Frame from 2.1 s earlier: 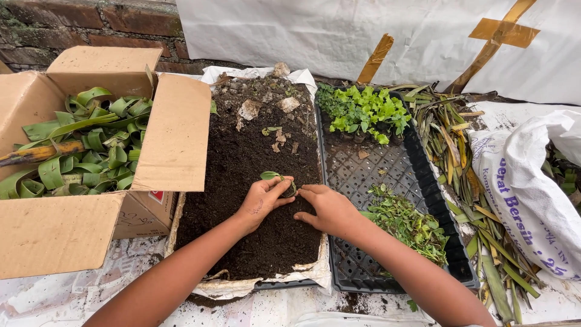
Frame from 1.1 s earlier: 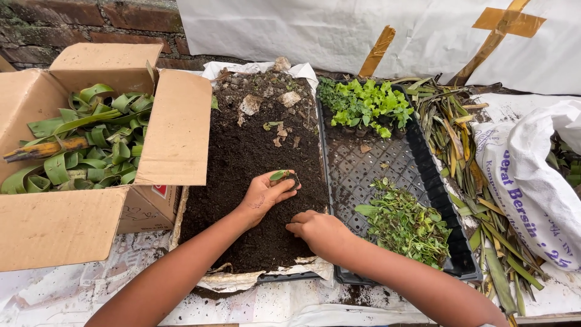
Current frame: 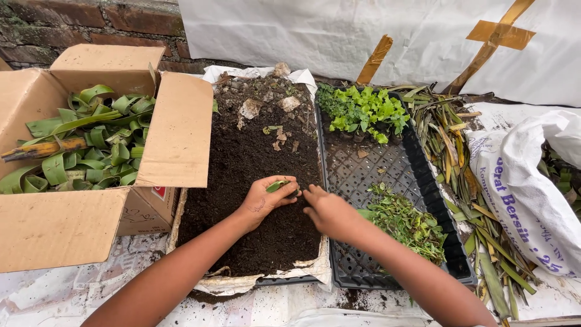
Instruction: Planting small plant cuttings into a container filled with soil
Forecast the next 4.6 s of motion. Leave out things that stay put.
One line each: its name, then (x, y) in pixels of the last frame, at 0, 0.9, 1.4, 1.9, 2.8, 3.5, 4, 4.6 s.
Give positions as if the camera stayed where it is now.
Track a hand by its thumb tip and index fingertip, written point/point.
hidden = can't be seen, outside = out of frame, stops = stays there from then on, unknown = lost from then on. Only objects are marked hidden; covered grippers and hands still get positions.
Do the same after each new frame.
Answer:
left hand: (298, 185)/(297, 179) (296, 187)/(291, 169) (299, 188)/(298, 174) (300, 190)/(299, 177) (300, 192)/(299, 177) (300, 187)/(298, 176) (296, 188)/(295, 173) (292, 189)/(296, 170)
right hand: (308, 209)/(301, 192) (287, 229)/(303, 193) (288, 231)/(311, 189) (302, 271)/(319, 224) (336, 287)/(335, 246) (313, 239)/(322, 204) (290, 237)/(294, 208) (295, 201)/(297, 172)

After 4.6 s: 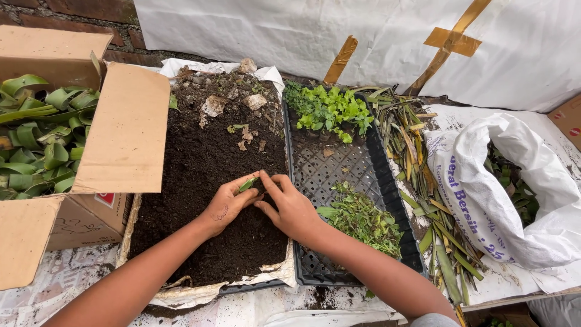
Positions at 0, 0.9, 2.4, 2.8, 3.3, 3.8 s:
right hand: (260, 202)/(262, 172) (268, 190)/(264, 169) (297, 171)/(293, 162) (305, 196)/(300, 190) (299, 167)/(297, 163) (306, 147)/(305, 138)

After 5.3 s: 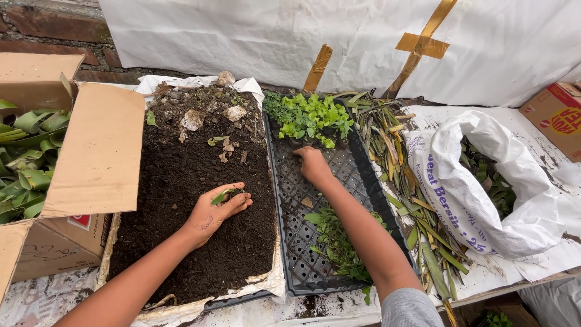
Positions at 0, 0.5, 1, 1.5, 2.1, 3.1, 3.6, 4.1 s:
left hand: (246, 196)/(245, 184) (245, 195)/(245, 184) (246, 195)/(246, 184) (245, 196)/(245, 184) (246, 196)/(245, 183) (246, 195)/(245, 184) (237, 191)/(241, 186) (235, 189)/(238, 186)
right hand: (301, 158)/(294, 153) (283, 153)/(278, 146) (281, 154)/(277, 144) (279, 154)/(274, 142) (278, 155)/(275, 135) (278, 157)/(274, 136) (285, 160)/(288, 137) (243, 194)/(235, 175)

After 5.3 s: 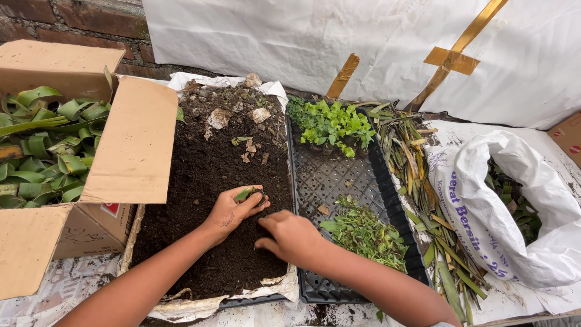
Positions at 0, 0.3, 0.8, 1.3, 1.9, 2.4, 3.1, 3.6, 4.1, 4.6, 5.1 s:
left hand: (264, 194)/(264, 189) (257, 188)/(262, 189) (254, 184)/(264, 186) (265, 200)/(261, 182) (260, 199)/(255, 179) (266, 196)/(260, 186) (264, 192)/(261, 191) (268, 198)/(266, 188) stops
right hand: (258, 244)/(261, 223) (266, 230)/(262, 224) (276, 184)/(261, 176) (267, 248)/(266, 217) (278, 210)/(274, 198) (262, 207)/(261, 187) (261, 205)/(258, 182) (293, 160)/(292, 161) (329, 154)/(332, 152) (316, 153)/(322, 153) (307, 157)/(311, 157)

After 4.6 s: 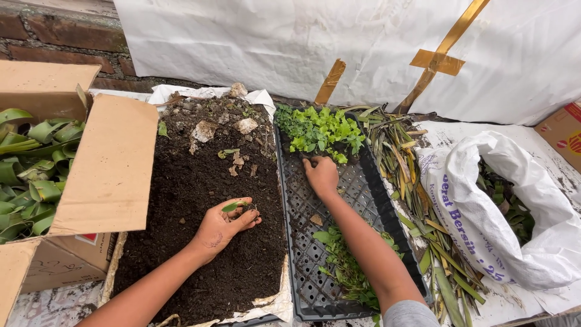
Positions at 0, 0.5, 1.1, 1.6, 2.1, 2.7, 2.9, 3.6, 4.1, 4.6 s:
right hand: (305, 161)/(312, 161) (297, 166)/(301, 164) (287, 163)/(283, 156) (291, 167)/(288, 164) (291, 174)/(289, 173) (292, 194)/(290, 193) (300, 203)/(298, 202) (313, 209)/(307, 202) (293, 232)/(290, 217) (302, 243)/(299, 242)

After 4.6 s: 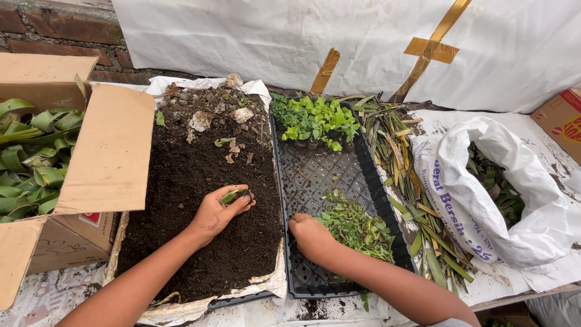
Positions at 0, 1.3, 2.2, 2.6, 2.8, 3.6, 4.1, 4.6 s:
small plant cutting in a soil-filled leaf pot: (239, 196) (241, 190) (256, 198) (316, 172) (355, 163) (354, 150) (366, 140) (366, 140)
left hand: (249, 198)/(249, 188) (239, 196)/(242, 188) (250, 208)/(246, 189) (253, 213)/(252, 191) (250, 212)/(252, 209) (247, 234)/(249, 224) (266, 143)/(309, 161) (252, 177)/(275, 174)
right hand: (298, 230)/(295, 229) (253, 200)/(250, 185) (253, 212)/(251, 192) (306, 184)/(313, 171) (343, 169)/(354, 161) (349, 158)/(366, 143) (252, 234)/(241, 219) (313, 145)/(264, 147)

